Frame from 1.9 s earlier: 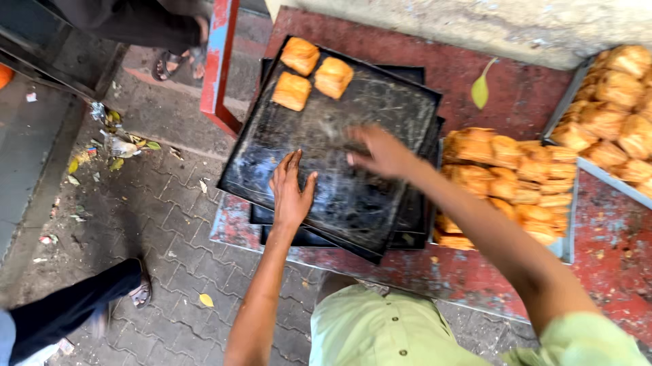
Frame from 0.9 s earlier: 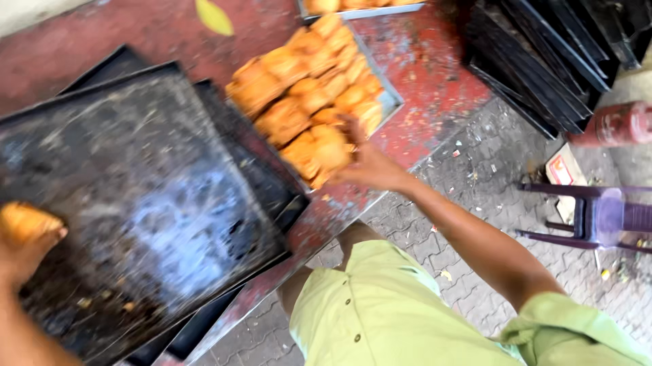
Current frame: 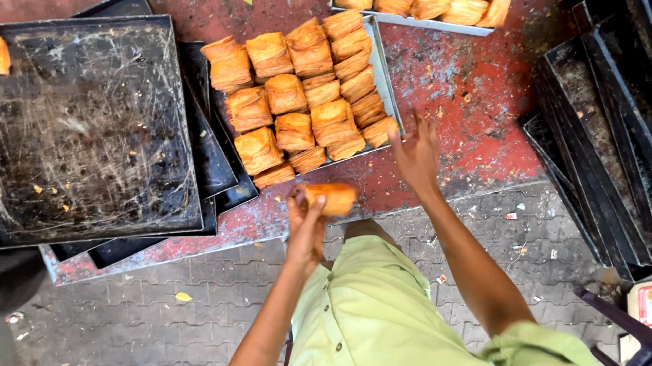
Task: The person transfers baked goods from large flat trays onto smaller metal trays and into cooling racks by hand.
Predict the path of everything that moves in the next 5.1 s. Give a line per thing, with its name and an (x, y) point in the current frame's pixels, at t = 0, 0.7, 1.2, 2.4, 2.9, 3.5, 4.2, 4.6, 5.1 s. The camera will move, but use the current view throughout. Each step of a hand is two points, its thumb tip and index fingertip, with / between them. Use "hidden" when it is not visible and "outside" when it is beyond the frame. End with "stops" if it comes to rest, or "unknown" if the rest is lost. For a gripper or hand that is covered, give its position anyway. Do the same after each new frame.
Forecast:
golden puff pastry: (330, 198) (405, 153) (387, 141) (377, 148) stops
golden puff pastry: (3, 56) hidden hidden hidden hidden hidden outside outside (333, 129)
left hand: (320, 199)/(304, 185) (377, 133)/(388, 112) (375, 121)/(381, 108) (290, 216)/(275, 197) (280, 203)/(238, 194) (279, 209)/(238, 193) (28, 96)/outside (52, 119)/outside (323, 171)/(328, 125)
right hand: (391, 131)/(416, 108) (416, 168)/(412, 141) (395, 154)/(391, 126) (391, 56)/(376, 44) (362, 44)/(361, 33) (393, 86)/(378, 78) (342, 158)/(367, 125) (338, 178)/(353, 149) (317, 170)/(338, 109)

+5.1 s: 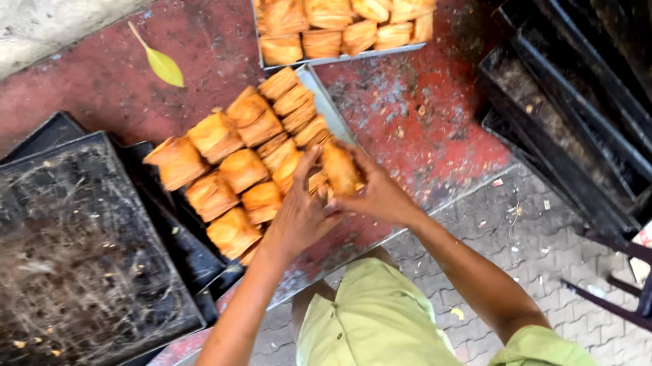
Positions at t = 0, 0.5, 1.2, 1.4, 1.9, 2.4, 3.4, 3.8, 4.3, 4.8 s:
golden puff pastry: (340, 168) (353, 95) (341, 81) (344, 82) hidden hidden (360, 90) stops
left hand: (337, 205)/(337, 167) (333, 112)/(334, 92) (333, 118)/(340, 91) (335, 128)/(346, 99) (293, 244)/(275, 222) (284, 276)/(257, 263) (310, 222)/(271, 216) (311, 232)/(283, 220) (243, 145)/(214, 125) (251, 166)/(201, 152)
right hand: (333, 207)/(336, 144) (356, 106)/(358, 77) (339, 82)/(350, 64) (342, 86)/(351, 67) (306, 161)/(305, 129) (281, 208)/(278, 176) (357, 202)/(333, 167) (328, 206)/(307, 179) (315, 219)/(295, 187) (322, 222)/(300, 195)

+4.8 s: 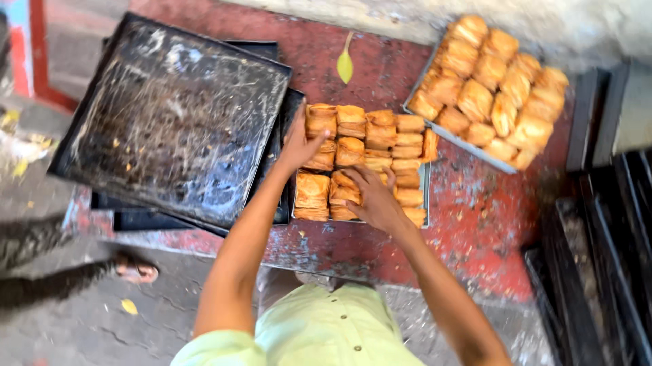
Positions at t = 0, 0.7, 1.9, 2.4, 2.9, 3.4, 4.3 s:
small metal tray of pastries: (489, 94) (489, 94) (494, 74) (494, 75) (509, 54) (347, 79) outside
left hand: (327, 131)/(301, 100) (247, 236)/(234, 214) (424, 40)/(417, 56) (420, 53)/(426, 64) (422, 19)/(429, 38) (237, 116)/(262, 112) outside
right hand: (346, 206)/(346, 173) (571, 110)/(566, 106) (563, 139)/(531, 132) (552, 134)/(535, 124) (565, 136)/(552, 127) (460, 115)/(446, 120) (79, 198)/(72, 209)

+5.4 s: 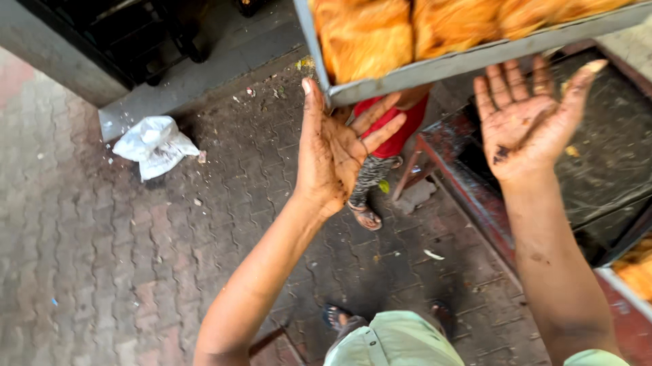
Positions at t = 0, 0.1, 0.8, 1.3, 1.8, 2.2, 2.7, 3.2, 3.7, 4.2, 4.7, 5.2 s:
small metal tray of pastries: (448, 36) (450, 16) hidden hidden hidden hidden hidden hidden hidden hidden hidden hidden
large black baking tray: hidden hidden hidden hidden hidden hidden outside outside (320, 48) (251, 246) outside (536, 327)
golden puff pastry: hidden hidden hidden hidden hidden hidden hidden outside (345, 77) (280, 284) outside (581, 351)
golden puff pastry: hidden hidden hidden hidden hidden hidden hidden outside (329, 14) (285, 222) outside (583, 321)
golden puff pastry: hidden hidden hidden hidden hidden hidden hidden outside (404, 76) (327, 326) outside outside
golden puff pastry: hidden hidden hidden hidden hidden hidden outside outside outside (332, 173) (436, 345) (595, 242)
golden puff pastry: hidden hidden hidden hidden hidden hidden hidden outside (328, 91) (219, 312) outside outside
golden puff pastry: hidden hidden hidden hidden hidden hidden hidden outside (301, 125) (172, 335) outside outside
golden puff pastry: hidden hidden hidden hidden hidden hidden hidden outside (280, 81) (181, 271) outside outside
golden puff pastry: hidden hidden hidden hidden hidden hidden outside outside (231, 19) (185, 178) (275, 359) (461, 328)
left hand: (306, 83)/(352, 66) (280, 52)/(330, 41) outside outside outside outside outside outside outside (280, 157)/(290, 172) (380, 328)/(383, 340) (520, 249)/(522, 252)
right hand: (595, 80)/(535, 51) (570, 76)/(536, 40) (339, 4)/(329, 17) outside outside outside outside outside (256, 96)/(257, 104) (164, 259)/(168, 258) outside outside

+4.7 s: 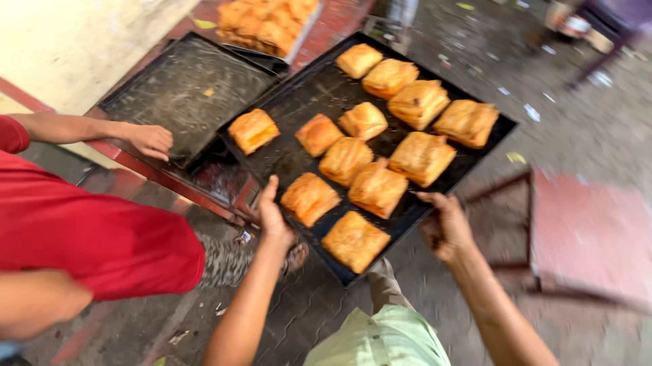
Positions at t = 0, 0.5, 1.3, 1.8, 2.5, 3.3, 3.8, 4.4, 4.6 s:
large black baking tray: (365, 153) (227, 86) (190, 122) stops
golden puff pastry: (363, 121) (224, 57) (191, 102) (269, 9) (287, 9) (307, 9) stops
golden puff pastry: (319, 135) (193, 60) (154, 94) (154, 112) outside outside stops
golden puff pastry: (359, 60) (206, 13) (166, 59) (166, 59) (166, 59) (166, 59) (166, 59) outside outside
golden puff pastry: (254, 130) (129, 78) (103, 124) (103, 124) (103, 124) (103, 124) (116, 144) (167, 106) (175, 116)
golden puff pastry: (419, 103) (262, 26) (213, 67) stops
golden puff pastry: (467, 122) (297, 34) (247, 75) stops
golden puff pastry: (422, 158) (276, 62) (225, 102) stops
golden puff pastry: (356, 241) (249, 122) (197, 150) stops
left hand: (273, 175)/(285, 169) (168, 119)/(171, 117) (109, 122)/(112, 129) (170, 115)/(124, 130) outside (110, 156)/(80, 172) (136, 136)/(75, 153) (177, 82)/(120, 85) (163, 121)/(114, 124)
right hand: (424, 195)/(431, 196) (289, 74)/(286, 73) (191, 91)/(155, 68) outside outside (167, 56)/(160, 47) (152, 54)/(149, 31) outside outside

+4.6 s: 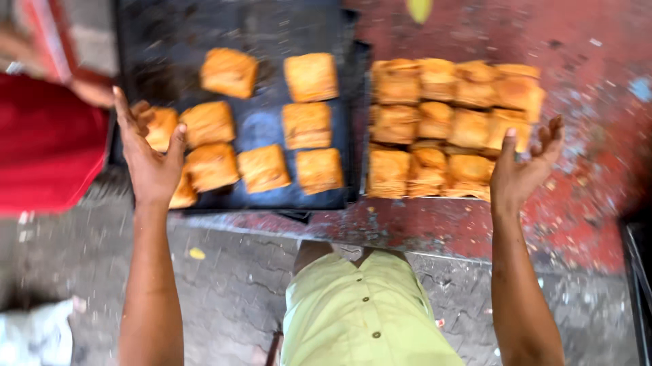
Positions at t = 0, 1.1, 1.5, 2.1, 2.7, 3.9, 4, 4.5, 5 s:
golden puff pastry: (504, 193) (504, 193) (504, 193) (504, 193) (541, 233) (375, 279) (315, 281) (197, 252) (214, 260)
golden puff pastry: (541, 101) (541, 101) (541, 101) (541, 101) (584, 157) (325, 45) (236, 51) (95, 64) (145, 95)
small metal tray of pastries: (451, 129) (451, 129) (451, 129) (456, 151) (498, 166) (230, 182) (173, 191) (91, 198) (119, 212)
golden puff pastry: (470, 171) (470, 171) (470, 171) (470, 171) (494, 197) (301, 215) (249, 223) (157, 215) (180, 228)
golden puff pastry: (517, 91) (517, 91) (517, 91) (517, 91) (565, 135) (251, 38) (161, 48) (31, 71) (96, 101)
golden puff pastry: (508, 129) (508, 129) (508, 129) (508, 129) (551, 172) (308, 135) (230, 142) (108, 143) (168, 168)
golden puff pastry: (307, 125) (296, 130) (287, 122) (287, 122) (287, 122) hidden hidden hidden hidden
golden puff pastry: (319, 170) (319, 170) (332, 183) (320, 163) (320, 163) (320, 163) (320, 163) (320, 163) hidden
golden puff pastry: (263, 168) (263, 168) (269, 197) (412, 261) (412, 261) hidden hidden hidden hidden
left hand: (182, 132)/(115, 99) (202, 193)/(150, 145) (271, 207)/(248, 170) (386, 211)/(377, 201) (397, 195)/(381, 192) (126, 339)/(155, 276) (86, 350)/(121, 289) (5, 359)/(45, 297) outside/(35, 279)
right hand: (499, 131)/(549, 118) (297, 152)/(316, 107) (328, 199)/(332, 166) (522, 185)/(527, 178) (544, 210)/(548, 193) (382, 170)/(367, 154) (320, 173)/(302, 155) (226, 151)/(212, 137) (241, 168)/(231, 149)

